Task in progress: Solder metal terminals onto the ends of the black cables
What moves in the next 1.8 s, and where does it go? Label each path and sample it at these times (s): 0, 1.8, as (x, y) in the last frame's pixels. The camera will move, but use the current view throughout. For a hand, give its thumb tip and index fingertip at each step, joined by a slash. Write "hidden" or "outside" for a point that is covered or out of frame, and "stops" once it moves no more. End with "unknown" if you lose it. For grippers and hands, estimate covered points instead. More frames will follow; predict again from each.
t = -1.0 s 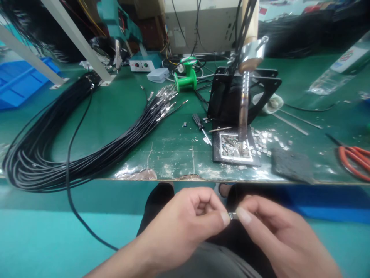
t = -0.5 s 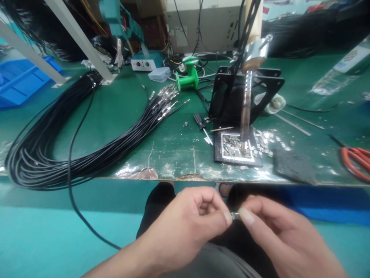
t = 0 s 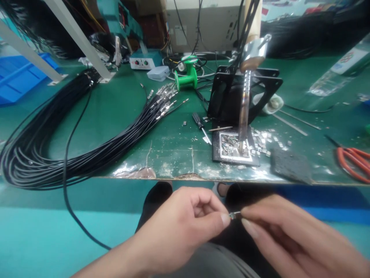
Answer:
right hand: (239, 217)/(239, 217) (239, 226)/(233, 221)

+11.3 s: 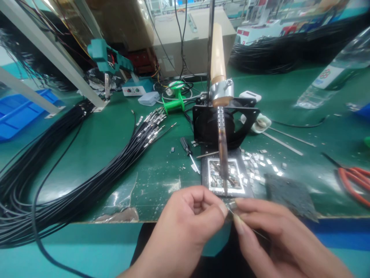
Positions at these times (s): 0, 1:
black cable: (37, 236) (43, 231)
small metal terminal: (231, 206) (230, 198)
left hand: (228, 212)/(222, 218) (228, 200)/(222, 208)

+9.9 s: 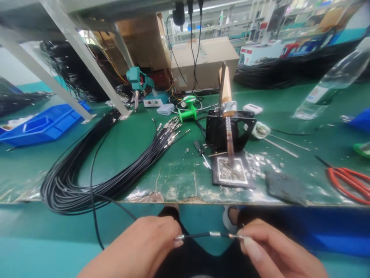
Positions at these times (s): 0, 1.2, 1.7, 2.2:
black cable: (119, 205) (101, 231) (96, 229) (86, 225)
left hand: (178, 239)/(171, 255) (83, 130)/(78, 131) (86, 144)/(85, 145) (228, 246)/(231, 235)

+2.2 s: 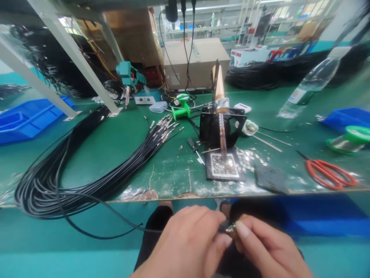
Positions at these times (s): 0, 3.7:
black cable: (75, 226) (93, 203)
left hand: (224, 237)/(226, 226) (225, 201)/(229, 212)
right hand: (236, 224)/(239, 249) (240, 200)/(237, 208)

